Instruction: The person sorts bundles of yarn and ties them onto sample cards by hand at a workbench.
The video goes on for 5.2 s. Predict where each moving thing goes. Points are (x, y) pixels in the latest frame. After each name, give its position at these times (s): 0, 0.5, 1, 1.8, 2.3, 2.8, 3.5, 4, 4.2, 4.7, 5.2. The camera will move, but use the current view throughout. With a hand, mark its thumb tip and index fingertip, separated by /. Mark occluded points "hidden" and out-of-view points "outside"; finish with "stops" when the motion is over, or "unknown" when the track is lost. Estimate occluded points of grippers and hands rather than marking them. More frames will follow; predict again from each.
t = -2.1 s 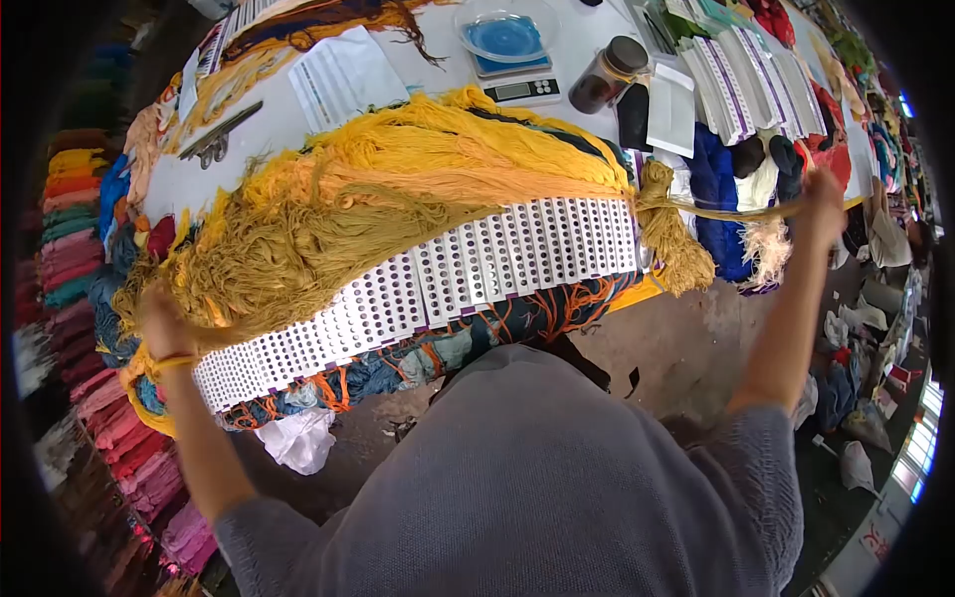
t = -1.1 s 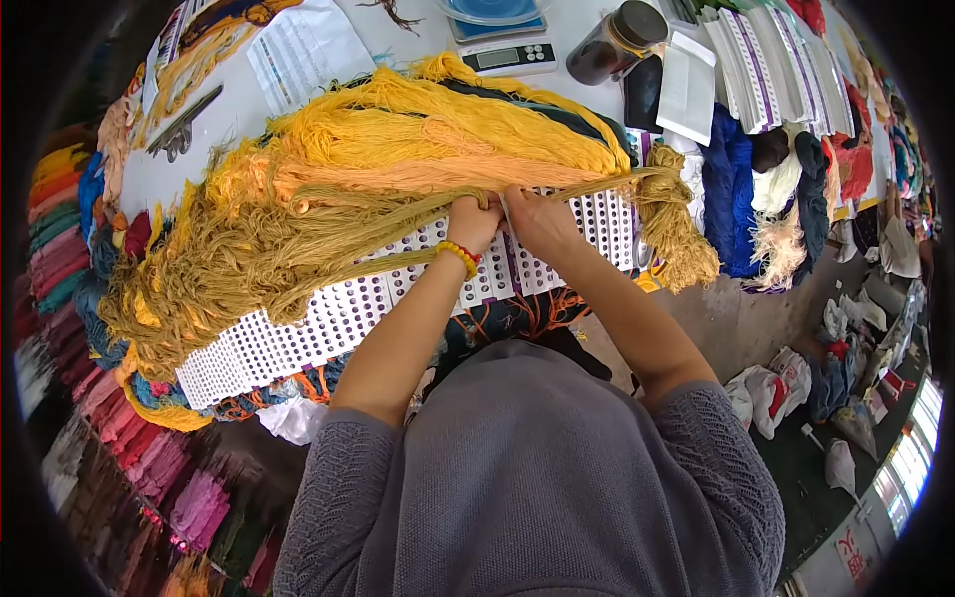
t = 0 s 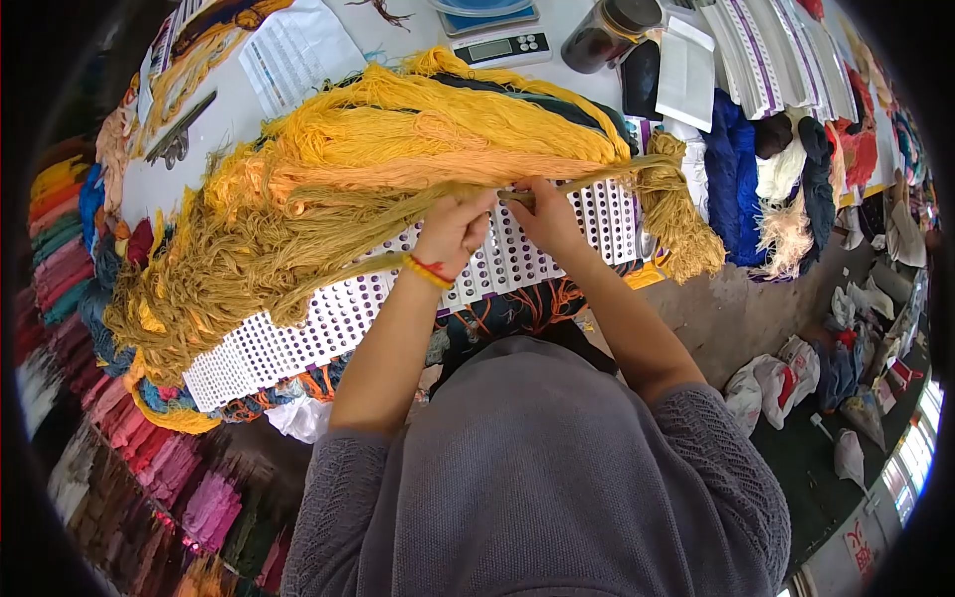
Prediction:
olive-gold yarn bundle: (298, 239) (298, 236) (293, 237) (218, 365) (203, 404) (215, 409) (245, 422) (254, 442) (256, 430) (245, 423) (238, 409)
left hand: (486, 196)/(490, 208) (461, 203)/(471, 208) (253, 229)/(259, 233) (345, 321)/(406, 302) (324, 383)/(386, 364) (390, 396)/(404, 361) (461, 390)/(478, 353) (458, 396)/(499, 379) (464, 386)/(510, 362) (475, 379)/(491, 363) (468, 368)/(471, 318)
right hand: (515, 206)/(523, 192) (494, 214)/(505, 188) (496, 211)/(502, 187) (417, 335)/(409, 329) (374, 394)/(374, 390) (419, 396)/(421, 396) (506, 382)/(507, 380) (525, 397)/(512, 383) (518, 397)/(501, 374) (504, 388)/(492, 376) (497, 371)/(492, 374)

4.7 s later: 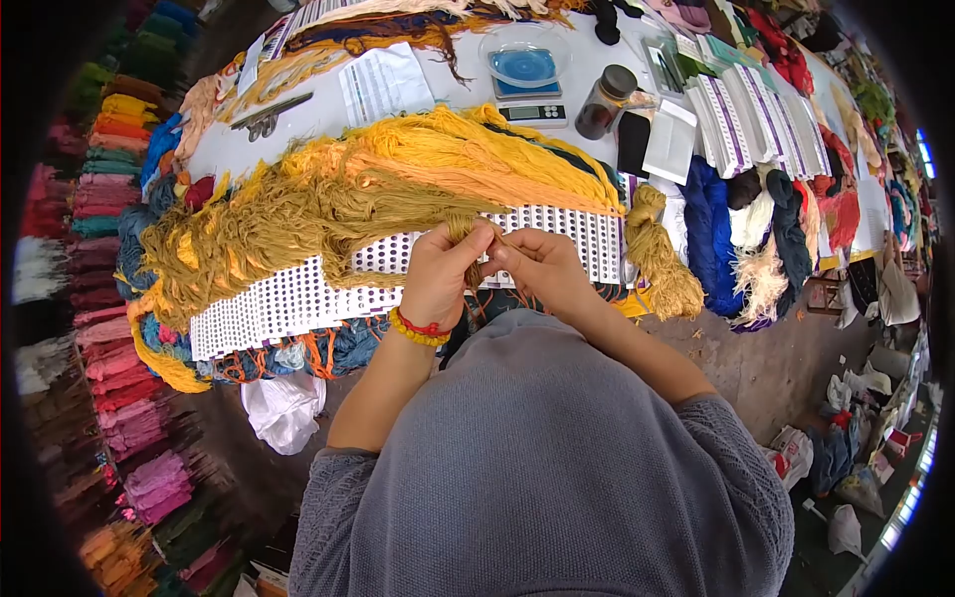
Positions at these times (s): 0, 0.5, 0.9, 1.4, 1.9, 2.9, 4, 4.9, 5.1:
left hand: (481, 229)/(493, 229) (479, 219)/(485, 202) (478, 213)/(480, 194) (446, 202)/(488, 208) (459, 220)/(479, 218) (460, 229)/(473, 223) (445, 213)/(475, 220) (452, 224)/(464, 211) (446, 226)/(459, 222)
right hand: (498, 250)/(491, 254) (495, 244)/(491, 256) (497, 245)/(494, 248) (487, 225)/(481, 222) (484, 237)/(481, 244) (483, 232)/(478, 240) (477, 236)/(469, 231) (487, 230)/(486, 236) (495, 230)/(503, 232)

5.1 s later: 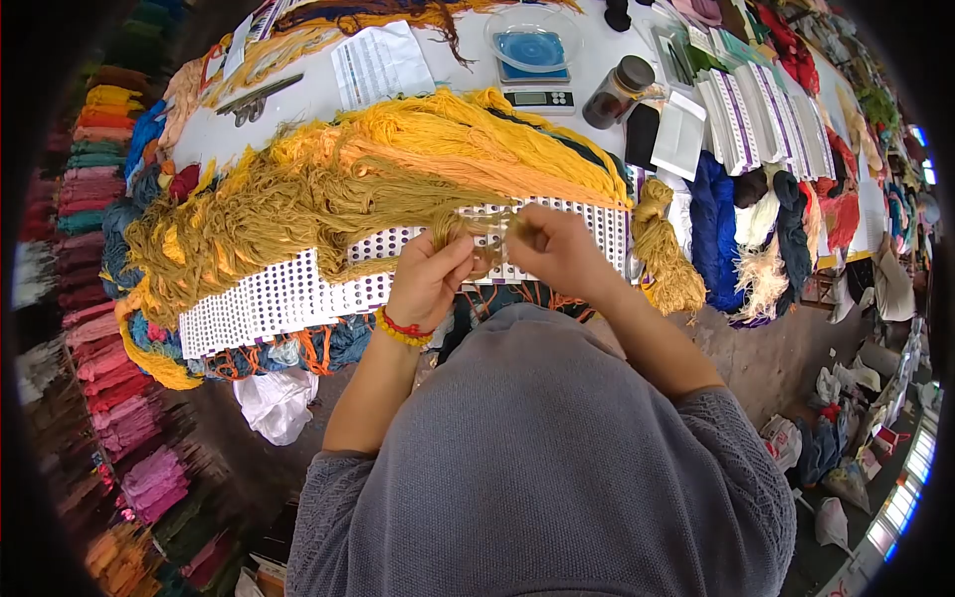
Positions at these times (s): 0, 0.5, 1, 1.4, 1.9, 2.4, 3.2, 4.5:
olive-gold yarn bundle: (303, 210) (311, 203) (333, 189) (343, 203) (348, 204) (355, 201) (363, 196) (356, 180)
left hand: (460, 231)/(474, 227) (240, 256)/(242, 262) (214, 223)/(227, 220) (523, 205)/(524, 214) (528, 207)/(533, 210) (506, 194)/(494, 195) (529, 186)/(540, 197) (511, 191)/(525, 193)
right hand: (515, 237)/(523, 239) (692, 170)/(691, 176) (772, 207)/(771, 205) (541, 204)/(542, 203) (545, 210)/(548, 203) (543, 210)/(552, 202) (547, 212)/(553, 210) (519, 212)/(517, 210)

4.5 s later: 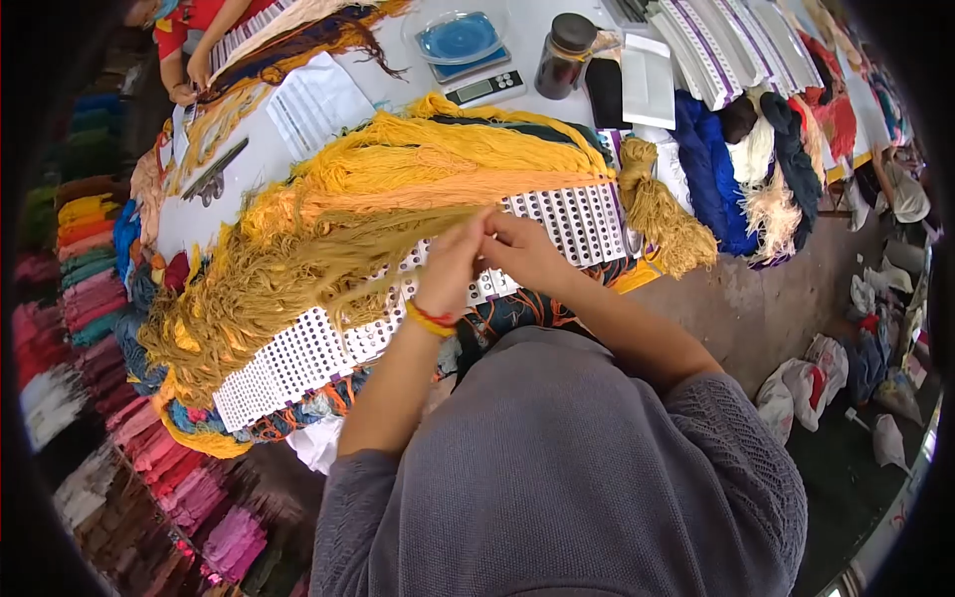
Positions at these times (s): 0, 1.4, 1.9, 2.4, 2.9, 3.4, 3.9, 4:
olive-gold yarn bundle: (306, 266) (289, 332) (286, 339) (288, 339) (286, 344) (289, 335) stops
left hand: (463, 222)/(481, 215) (491, 256)/(509, 246) (469, 262)/(502, 257) (471, 272)/(514, 258) (464, 278)/(512, 266) (461, 269)/(507, 267) (457, 268)/(504, 251) (472, 275)/(511, 252)
right hand: (479, 240)/(478, 235) (521, 262)/(510, 277) (509, 280)/(501, 283) (498, 295)/(491, 290) (503, 300)/(495, 297) (509, 299)/(510, 298) (505, 289)/(502, 293) (494, 293)/(497, 297)

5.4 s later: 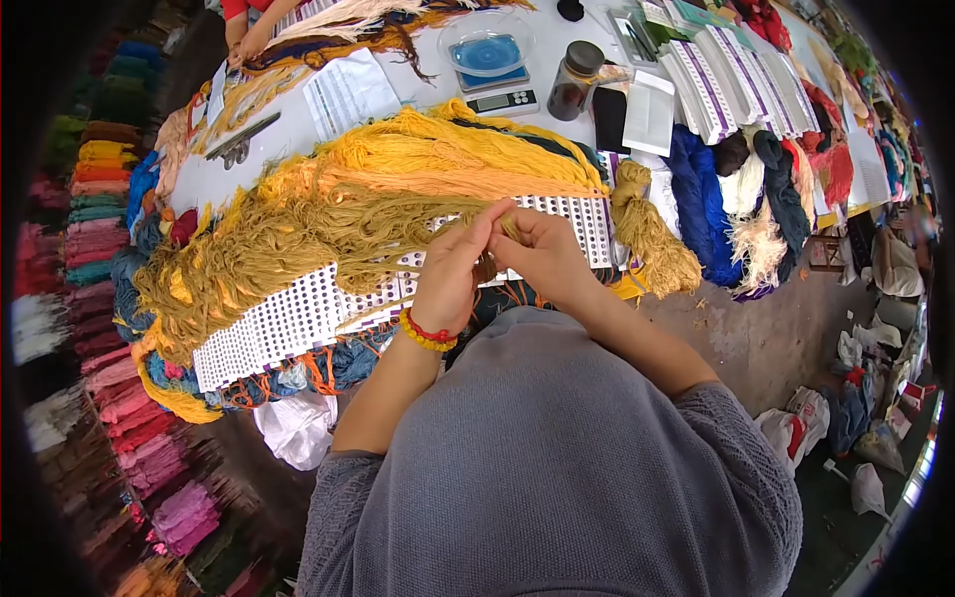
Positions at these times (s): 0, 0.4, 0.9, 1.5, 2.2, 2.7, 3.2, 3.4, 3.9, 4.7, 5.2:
left hand: (476, 218)/(509, 212) (463, 212)/(498, 206) (461, 215)/(497, 208) (426, 215)/(460, 227) (444, 217)/(488, 215) (466, 229)/(482, 222) (450, 220)/(483, 220) (449, 222)/(482, 222) (443, 218)/(482, 222) (426, 216)/(467, 217) (433, 230)/(449, 233)
right hand: (492, 242)/(491, 243) (492, 225)/(485, 230) (478, 241)/(475, 242) (493, 236)/(487, 240) (475, 246)/(470, 247) (485, 245)/(484, 248) (488, 240)/(481, 239) (487, 239)/(481, 241) (477, 244)/(469, 243) (487, 240)/(484, 247) (515, 221)/(509, 192)

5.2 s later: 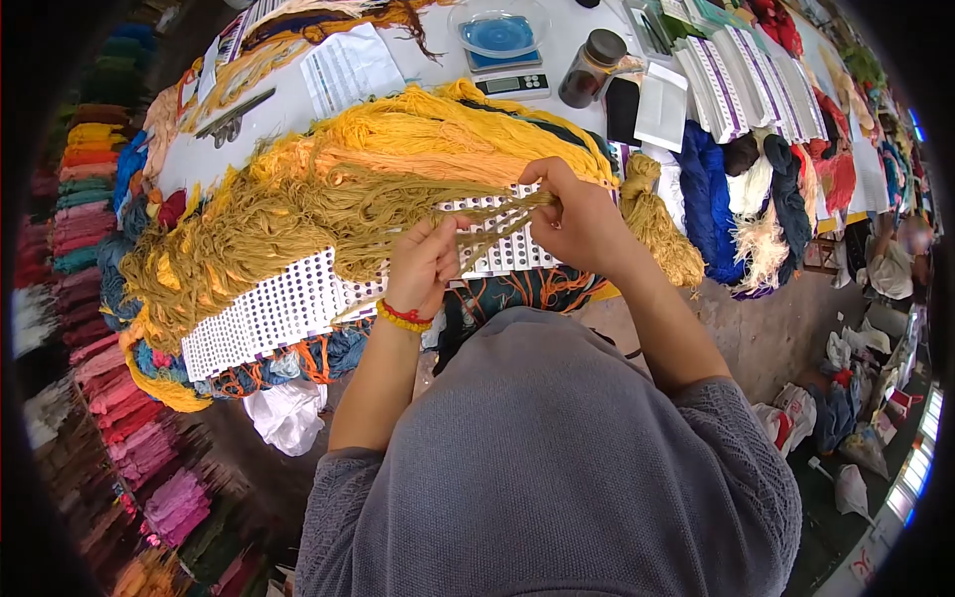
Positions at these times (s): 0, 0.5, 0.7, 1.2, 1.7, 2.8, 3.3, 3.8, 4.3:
olive-gold yarn bundle: (298, 222) (292, 217) (292, 217) (299, 216) (302, 197) (343, 203) (347, 205) (347, 201) (355, 195)
left hand: (448, 220)/(465, 224) (502, 232)/(498, 231) (492, 235)/(489, 240) (283, 239)/(279, 253) (129, 279)/(140, 278) (526, 191)/(534, 193) (511, 190)/(509, 192) (512, 185)/(501, 191) (523, 174)/(533, 184)
right hand: (540, 216)/(536, 185) (514, 240)/(516, 204) (520, 240)/(523, 216) (678, 159)/(674, 164) (832, 217)/(828, 215) (533, 195)/(542, 188) stops

